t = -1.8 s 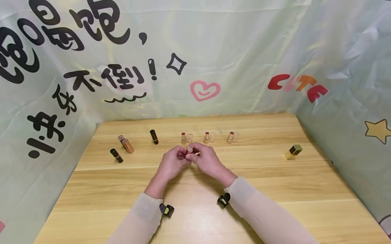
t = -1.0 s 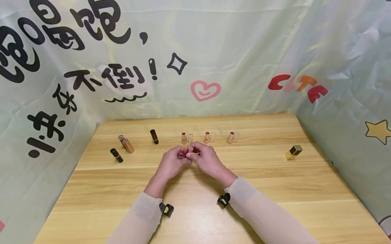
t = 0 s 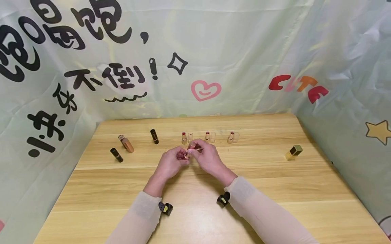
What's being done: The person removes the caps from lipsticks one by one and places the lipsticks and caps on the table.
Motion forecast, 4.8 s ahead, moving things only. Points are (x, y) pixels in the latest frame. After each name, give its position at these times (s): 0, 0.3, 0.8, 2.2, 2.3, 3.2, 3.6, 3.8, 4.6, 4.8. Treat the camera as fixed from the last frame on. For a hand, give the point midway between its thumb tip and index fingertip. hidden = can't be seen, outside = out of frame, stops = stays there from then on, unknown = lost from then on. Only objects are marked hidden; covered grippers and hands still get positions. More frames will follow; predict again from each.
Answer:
rose-gold lipstick: (186, 155) (179, 152) (181, 149) stops
left hand: (191, 159) (184, 155) (187, 152) (189, 151) (189, 151) (178, 150) (166, 148) (156, 145) (136, 142) (135, 142)
right hand: (192, 150) (195, 146) (194, 152) (194, 152) (194, 152) (196, 148) (188, 147) (180, 150) (160, 155) (159, 155)

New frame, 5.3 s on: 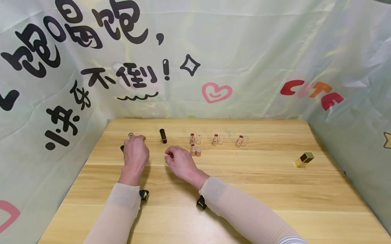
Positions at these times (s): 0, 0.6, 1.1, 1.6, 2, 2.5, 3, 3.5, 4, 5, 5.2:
rose-gold lipstick: hidden (161, 160) (177, 164) (188, 162) (200, 162) (202, 162) (207, 163) hidden hidden hidden (216, 153)
rose-gold lipstick cap: hidden (159, 151) (173, 152) (189, 153) (202, 153) (204, 155) (209, 155) (212, 155) (214, 154) (227, 149) (226, 151)
left hand: (145, 142) (162, 147) (179, 150) (197, 151) (204, 162) (206, 165) (210, 164) (214, 163) (216, 162) unknown
right hand: (168, 156) (171, 154) (177, 155) (195, 152) (203, 152) (205, 153) (209, 159) (211, 159) (214, 157) (227, 150) (227, 153)

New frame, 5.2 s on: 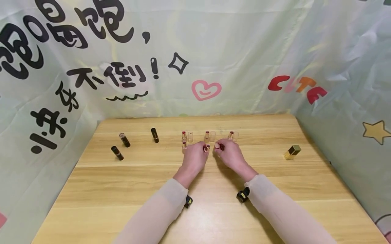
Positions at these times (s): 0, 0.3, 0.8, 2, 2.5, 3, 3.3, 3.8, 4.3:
left hand: (210, 151) (211, 149) (211, 148) (210, 147) (212, 157) (226, 164) (227, 165) (229, 165) (233, 165)
right hand: (219, 149) (218, 151) (216, 151) (216, 151) (221, 150) (241, 148) (264, 143) (296, 140) (299, 145)

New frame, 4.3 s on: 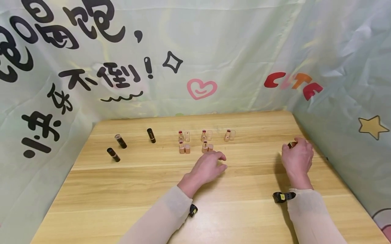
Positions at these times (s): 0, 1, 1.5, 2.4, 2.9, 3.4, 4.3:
square gold lipstick: hidden (247, 153) (228, 162) (218, 161) stops
square black-and-gold cap: (292, 145) (251, 149) (233, 153) (221, 156) (222, 155) stops
right hand: (296, 142) (254, 145) (234, 151) (222, 157) (224, 157) (223, 157) (226, 154)

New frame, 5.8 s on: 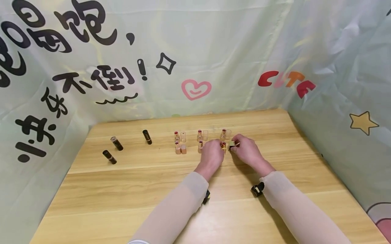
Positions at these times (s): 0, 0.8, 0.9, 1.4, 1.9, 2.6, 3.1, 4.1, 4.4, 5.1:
left hand: (225, 148) (227, 147) (227, 147) (226, 147) (224, 153) (206, 163) (194, 163) (156, 150) (148, 136) (150, 134)
right hand: (235, 144) (234, 144) (233, 144) (233, 144) (237, 140) (218, 151) (204, 154) (169, 156) (161, 152) (156, 153)

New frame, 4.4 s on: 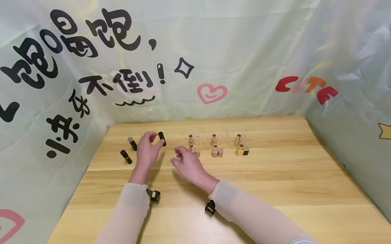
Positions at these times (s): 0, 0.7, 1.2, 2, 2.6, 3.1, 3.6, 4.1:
round black lipstick: (164, 143) (164, 144) (165, 145) (182, 156) (197, 165) stops
round black lipstick cap: (161, 136) (161, 136) (162, 137) (190, 156) (201, 159) stops
left hand: (163, 138) (166, 136) (166, 140) (193, 161) (202, 169) stops
right hand: (176, 154) (171, 155) (172, 154) (190, 156) (201, 161) stops

